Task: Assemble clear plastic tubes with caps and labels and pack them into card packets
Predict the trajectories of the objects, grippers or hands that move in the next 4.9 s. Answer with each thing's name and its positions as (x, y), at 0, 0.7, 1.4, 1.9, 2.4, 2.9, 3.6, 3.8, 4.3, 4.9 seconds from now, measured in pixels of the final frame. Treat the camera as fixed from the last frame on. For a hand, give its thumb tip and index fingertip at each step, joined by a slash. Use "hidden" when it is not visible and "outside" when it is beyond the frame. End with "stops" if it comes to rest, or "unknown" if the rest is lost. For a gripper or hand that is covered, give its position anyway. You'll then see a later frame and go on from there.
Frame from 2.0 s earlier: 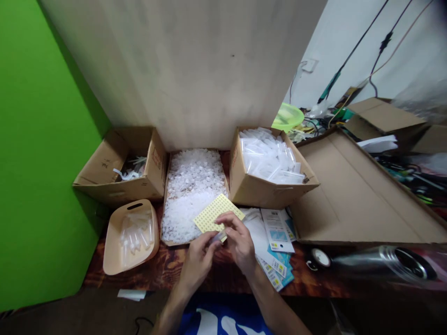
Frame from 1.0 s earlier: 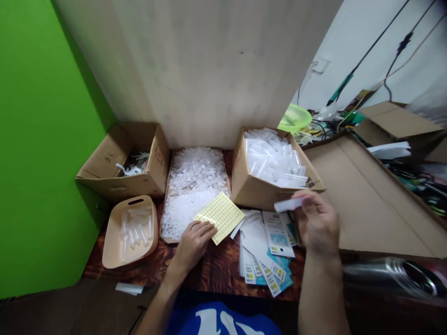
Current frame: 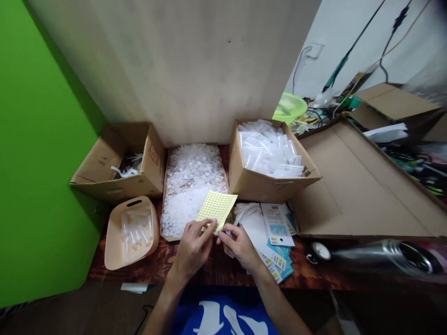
clear plastic tube: (228, 234) (226, 234) (224, 235) (228, 233) (241, 222) (232, 226) (228, 226) (228, 225) (228, 227) (235, 229)
left hand: (209, 234)/(219, 223) (210, 233)/(215, 231) (207, 231)/(211, 232) (210, 233)/(213, 234) (213, 232)/(214, 236) (222, 228)/(222, 235) (222, 226)/(223, 231) (222, 226)/(224, 230) (224, 230)/(224, 226) (193, 209)/(196, 207)
right hand: (218, 232)/(217, 239) (216, 230)/(213, 238) (215, 232)/(211, 238) (217, 228)/(216, 236) (243, 213)/(241, 211) (235, 215)/(232, 221) (233, 214)/(230, 219) (233, 213)/(230, 218) (231, 215)/(228, 221) (232, 213)/(229, 212)

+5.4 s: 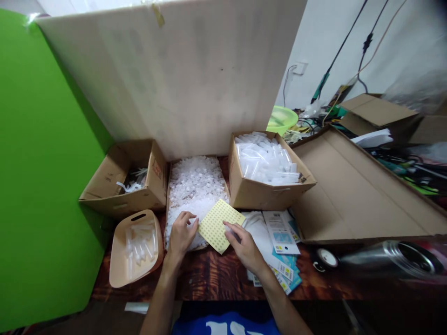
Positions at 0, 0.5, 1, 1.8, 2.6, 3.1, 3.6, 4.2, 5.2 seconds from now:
yellow sticker sheet: (221, 225) (221, 225) (221, 225) (221, 225) (221, 225) (221, 225) (221, 225) (221, 225) (205, 206)
clear plastic tube: (235, 236) (225, 241) (225, 246) (250, 215) (241, 226) (240, 233) (234, 235) (236, 242) (245, 222)
small clear plastic cap: hidden hidden hidden hidden (225, 224) (230, 232) (225, 235) hidden hidden
left hand: (196, 220)/(197, 219) (213, 241)/(210, 236) (218, 246)/(215, 248) (209, 197)/(209, 198) (224, 224)/(222, 223) (227, 234)/(227, 232) (224, 231)/(227, 242) (227, 241)/(230, 245) (196, 214)/(194, 207)
right hand: (225, 231)/(221, 223) (216, 241)/(217, 238) (221, 247)/(221, 246) (245, 215)/(245, 210) (244, 228)/(241, 225) (241, 234)/(236, 231) (237, 235)/(237, 232) (236, 240)/(236, 243) (240, 224)/(244, 219)

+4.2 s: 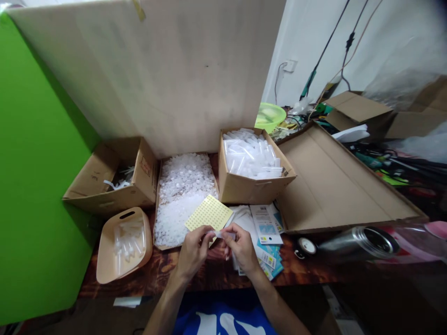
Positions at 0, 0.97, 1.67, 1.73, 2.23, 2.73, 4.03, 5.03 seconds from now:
yellow sticker sheet: (209, 218) (194, 201) stops
clear plastic tube: (221, 234) (230, 215) (117, 248) (117, 247) hidden hidden hidden hidden
clear plastic tube: hidden hidden hidden hidden hidden (258, 158) (209, 230) (235, 213)
left hand: (212, 233)/(216, 238) (183, 209)/(183, 202) (122, 245)/(123, 242) (122, 242)/(124, 241) (169, 227)/(173, 227) (194, 230)/(197, 230) (204, 227)/(206, 226) (204, 199)/(206, 198)
right hand: (220, 232)/(221, 236) (225, 217)/(230, 212) (250, 231)/(255, 218) (249, 230)/(253, 220) (247, 159)/(252, 158) (251, 160)/(254, 160) (211, 232)/(205, 235) (229, 212)/(226, 209)

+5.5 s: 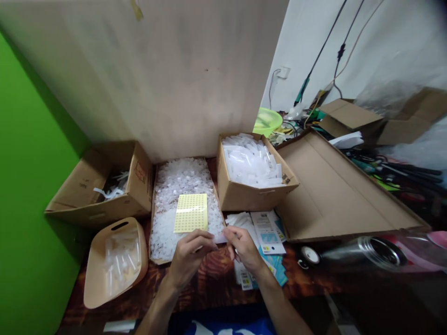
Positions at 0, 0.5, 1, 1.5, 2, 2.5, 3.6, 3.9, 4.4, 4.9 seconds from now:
clear plastic tube: (221, 238) (218, 243) (249, 238) (299, 244) (276, 230) (239, 234) (219, 249) (219, 244) stops
white and blue card packet: hidden hidden hidden (257, 259) (208, 223) (202, 243) (186, 252) (188, 252) (190, 250) (192, 249)
white peel-off strip: hidden hidden hidden hidden (241, 205) (236, 232) (233, 240) stops
left hand: (214, 245)/(213, 242) (213, 241)/(215, 253) (238, 239)/(245, 233) (268, 253)/(273, 245) (202, 229)/(201, 226) (192, 245)/(192, 247) (172, 253)/(173, 258) (173, 252)/(174, 254) (174, 251)/(175, 252) (179, 251)/(179, 254)
right hand: (223, 230)/(222, 243) (223, 238)/(220, 242) (256, 233)/(256, 241) (297, 246)/(294, 239) (277, 234)/(278, 228) (242, 237)/(244, 228) (235, 238)/(237, 257) (234, 243)/(232, 242) (233, 248)/(234, 244) (237, 239)/(235, 236)

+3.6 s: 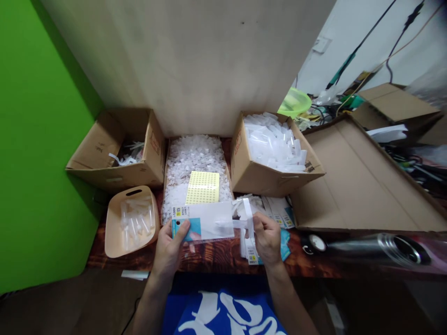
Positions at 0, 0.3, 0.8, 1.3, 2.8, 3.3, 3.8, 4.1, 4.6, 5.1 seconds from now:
white and blue card packet: (203, 222) (204, 223) (205, 221) (207, 221) (186, 239) (144, 269) (115, 261) (127, 256) (176, 240) (198, 236)
white peel-off strip: (249, 218) (248, 217) (249, 216) (249, 217) (222, 223) (163, 222) (105, 221) (125, 213) (187, 199) (214, 193)
left hand: (190, 221)/(188, 226) (191, 221)/(189, 222) (192, 220)/(190, 221) (196, 220)/(194, 223) (171, 254)/(167, 225) (144, 276)/(142, 261) (107, 273)/(114, 264) (118, 262)/(126, 255) (167, 235)/(174, 229) (191, 228)/(194, 222)
right hand: (252, 216)/(250, 234) (250, 221)/(247, 220) (249, 225)/(251, 221) (252, 217)/(249, 215) (193, 235)/(193, 230) (136, 218)/(143, 218) (141, 229)/(142, 232) (147, 203)/(147, 205) (194, 204)/(187, 215) (232, 199)/(203, 217)

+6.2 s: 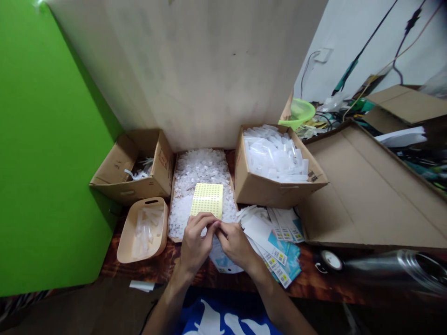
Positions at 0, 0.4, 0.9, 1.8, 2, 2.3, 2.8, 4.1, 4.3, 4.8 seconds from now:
white and blue card packet: (223, 250) (222, 250) (241, 244) (221, 239) (224, 243) (226, 257) (228, 262) (227, 263) (227, 265) (225, 269)
left hand: (216, 222)/(221, 223) (182, 189)/(183, 194) (143, 153)/(144, 154) (213, 239)/(214, 237) (213, 252)/(213, 249) (217, 276)/(217, 275) (219, 285)/(218, 288) (217, 280)/(218, 293) (218, 279)/(217, 295) (218, 284)/(219, 292)
right hand: (216, 228)/(214, 238) (221, 221)/(212, 219) (249, 212)/(240, 209) (231, 236)/(230, 234) (236, 248)/(234, 248) (245, 277)/(242, 280) (246, 287)/(244, 292) (244, 287)/(243, 294) (244, 288)/(243, 295) (244, 293)/(243, 299)

